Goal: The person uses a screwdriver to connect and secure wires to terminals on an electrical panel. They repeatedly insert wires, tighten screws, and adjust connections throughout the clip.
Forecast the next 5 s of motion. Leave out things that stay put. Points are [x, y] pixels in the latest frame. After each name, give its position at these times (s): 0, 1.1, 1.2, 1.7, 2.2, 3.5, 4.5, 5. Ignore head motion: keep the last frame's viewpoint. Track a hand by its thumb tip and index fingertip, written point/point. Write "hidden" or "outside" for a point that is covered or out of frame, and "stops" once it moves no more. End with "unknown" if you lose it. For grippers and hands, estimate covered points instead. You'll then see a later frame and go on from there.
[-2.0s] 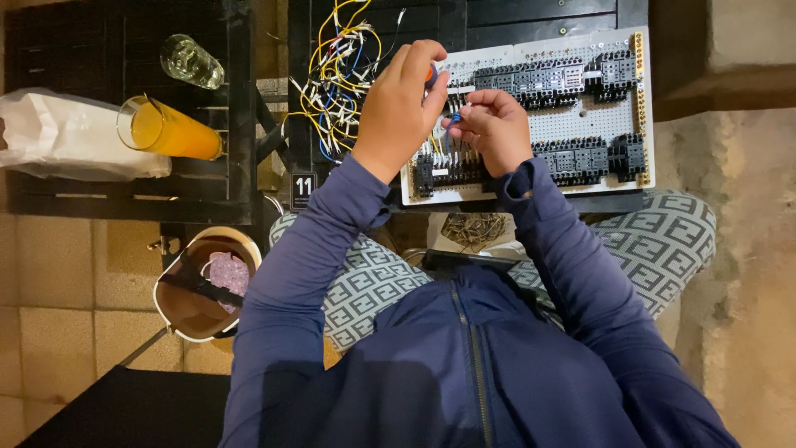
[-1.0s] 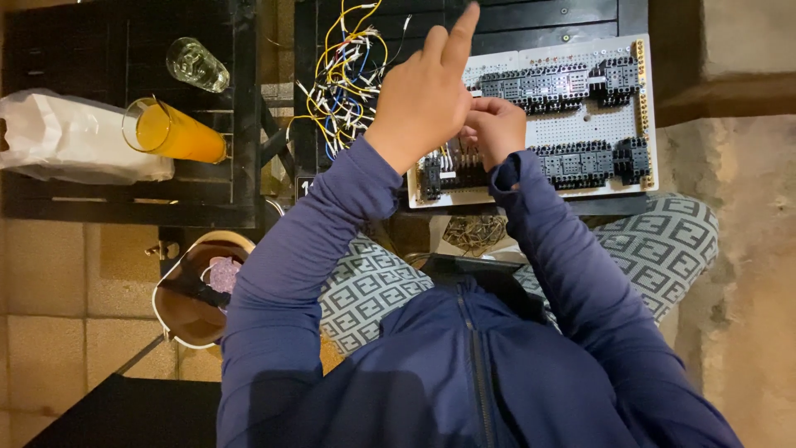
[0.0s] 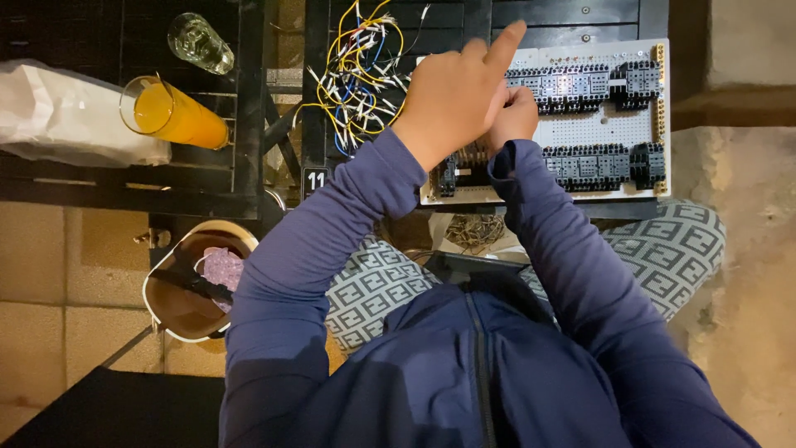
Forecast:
orange and blue screwdriver: hidden hidden hidden [454, 69] [401, 170] stops
left hand: [509, 87]/[518, 24] [493, 73]/[503, 14] [509, 75]/[502, 22] [465, 69]/[477, 48] [466, 124]/[464, 124] [472, 117]/[467, 128] [478, 112]/[471, 123] [472, 112]/[470, 116]
right hand: [498, 86]/[506, 108] [489, 77]/[507, 102] [489, 81]/[509, 102] [481, 107]/[506, 101] [478, 103]/[500, 101] [485, 150]/[473, 115] [483, 148]/[473, 113] [488, 147]/[481, 118]

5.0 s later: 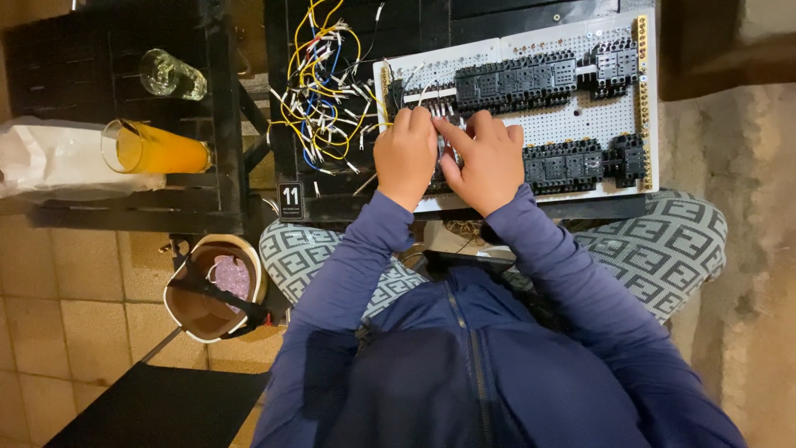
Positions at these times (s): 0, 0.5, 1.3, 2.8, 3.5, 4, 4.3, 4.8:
orange and blue screwdriver: [371, 182] [371, 182] [406, 129] [406, 65] [378, 78] [355, 89] [341, 146] [408, 213]
short white wire: [422, 102] [420, 105] [418, 110] hidden hidden [419, 129] [420, 128] [427, 123]
left hand: [427, 120]/[422, 125] [426, 123]/[424, 124] [412, 139]/[411, 93] [410, 75]/[396, 14] [419, 72]/[412, 26] [338, 100]/[297, 69] [282, 168]/[298, 157] [372, 230]/[374, 202]
right hand: [448, 153]/[437, 124] [447, 147]/[439, 126] [429, 120]/[431, 117] [434, 129]/[436, 131] [432, 124]/[430, 123] [437, 132]/[430, 124] [438, 130]/[435, 127] [439, 79]/[442, 82]

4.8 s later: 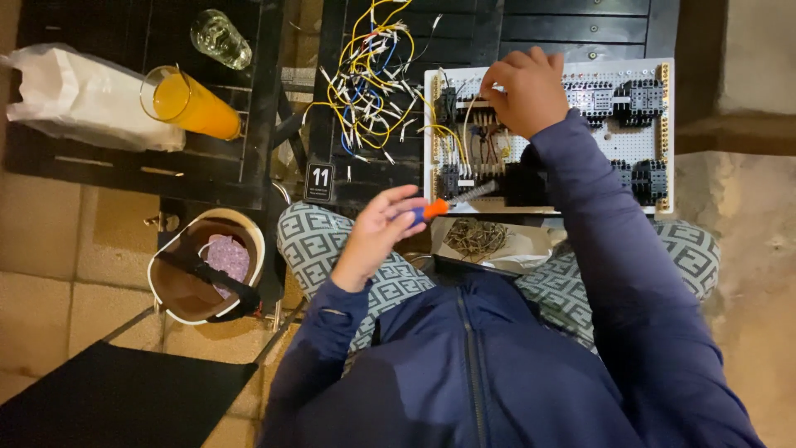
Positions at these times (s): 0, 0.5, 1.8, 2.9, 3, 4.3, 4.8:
orange and blue screwdriver: [439, 208] [449, 137] [448, 156] [464, 136] [466, 136] [483, 150] [472, 152]
short white wire: [466, 127] [469, 124] [471, 140] [470, 140] [470, 142] [480, 144] [478, 151]
left hand: [411, 215]/[414, 190] [440, 157]/[440, 150] [449, 170]/[451, 145] [464, 147]/[473, 126] [466, 146]/[476, 128] [479, 156]/[480, 146] [468, 160]/[473, 150]
right hand: [486, 88]/[488, 92] [494, 118]/[493, 115] [486, 144]/[486, 137] [472, 145]/[477, 141] [471, 149]/[476, 145] [487, 135]/[492, 115] [483, 150]/[491, 161]

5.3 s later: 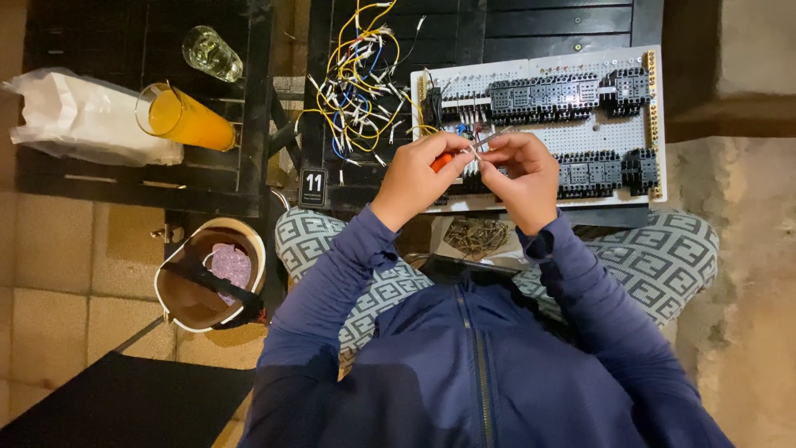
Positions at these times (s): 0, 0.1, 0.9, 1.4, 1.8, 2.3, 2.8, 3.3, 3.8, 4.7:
orange and blue screwdriver: [450, 158] [451, 157] [469, 160] [481, 158] [486, 157] [482, 156] [483, 153] [390, 149] [434, 110] hidden
short white wire: [474, 152] [477, 152] [479, 156] [476, 145] hidden hidden hidden [467, 122] [451, 138] hidden
left hand: [468, 158]/[470, 141] [467, 160]/[467, 138] [477, 164]/[473, 156] [476, 164]/[475, 164] [477, 163]/[473, 164] [472, 165]/[467, 158] [470, 169]/[469, 158] [396, 162]/[397, 145] [411, 119]/[414, 125] [430, 106]/[448, 113]
right hand: [480, 162]/[496, 147] [483, 163]/[501, 147] [483, 152]/[506, 131] [482, 147]/[480, 147] [485, 167]/[481, 150] [468, 167]/[479, 150] [466, 163]/[480, 148] [464, 117]/[472, 112] [456, 127]/[459, 131] [465, 127]/[465, 127]

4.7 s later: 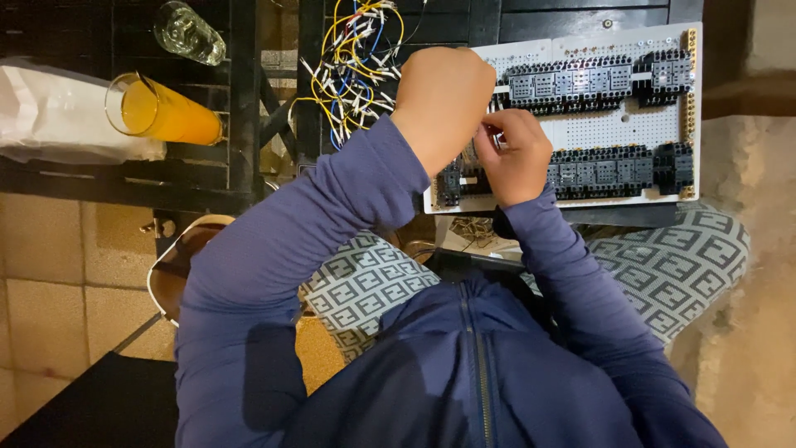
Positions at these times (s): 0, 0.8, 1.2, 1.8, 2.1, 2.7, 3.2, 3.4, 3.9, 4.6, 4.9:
orange and blue screwdriver: hidden hidden hidden [497, 87] [487, 95] [462, 113] [443, 126] [442, 141] [445, 162] [467, 159] [471, 162]
short white wire: hidden [515, 138] [483, 124] [495, 125] [496, 127] [502, 132] [497, 143] [497, 143] [488, 148] [496, 151] [498, 145]
left hand: [444, 98]/[464, 106] [485, 70]/[499, 74] [483, 53]/[507, 28] [502, 71]/[501, 13] [484, 88]/[515, 21] [492, 81]/[501, 28] [420, 117]/[414, 126] [414, 132]/[410, 140] [422, 143]/[418, 153] [454, 167]/[444, 162] [467, 175]/[472, 153]
right hand: [483, 124]/[484, 125] [503, 117]/[505, 111] [499, 116]/[503, 116] [505, 118]/[517, 114] [506, 121]/[516, 114] [516, 91]/[521, 80] [515, 95]/[527, 92] [511, 139]/[526, 135] [494, 142]/[495, 137] [509, 148]/[506, 147] [508, 136]/[505, 136]

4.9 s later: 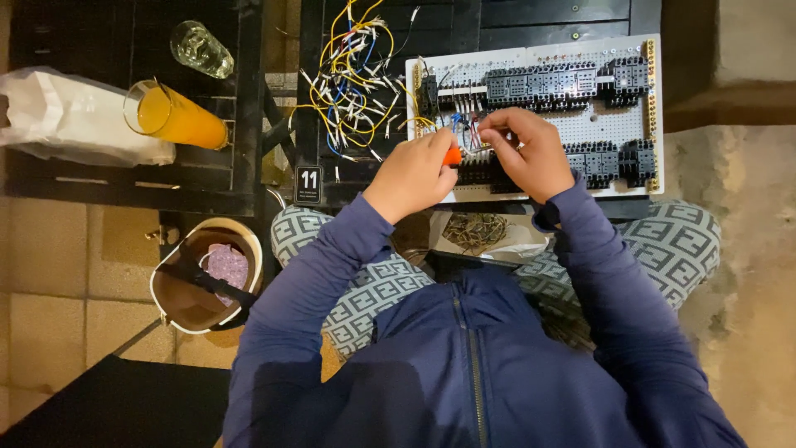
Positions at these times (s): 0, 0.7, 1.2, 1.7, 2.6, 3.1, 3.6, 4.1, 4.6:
short white wire: [475, 137] [484, 148] [476, 144] [470, 153] [473, 146] [473, 146] [464, 133] [474, 146] [472, 148]
left hand: [449, 168]/[453, 147] [488, 157]/[485, 142] [473, 153]/[476, 135] [465, 151]/[480, 130] [463, 149]/[484, 121] [474, 151]/[475, 145] [461, 148]/[455, 152] [464, 146]/[469, 137] [471, 145]/[481, 130]
right hand: [484, 129]/[482, 129] [491, 129]/[487, 116] [485, 136]/[479, 119] [480, 167]/[472, 163] [480, 157]/[474, 149] [475, 159]/[475, 148] [476, 128]/[466, 132] [474, 156]/[477, 166] [475, 145]/[477, 135]

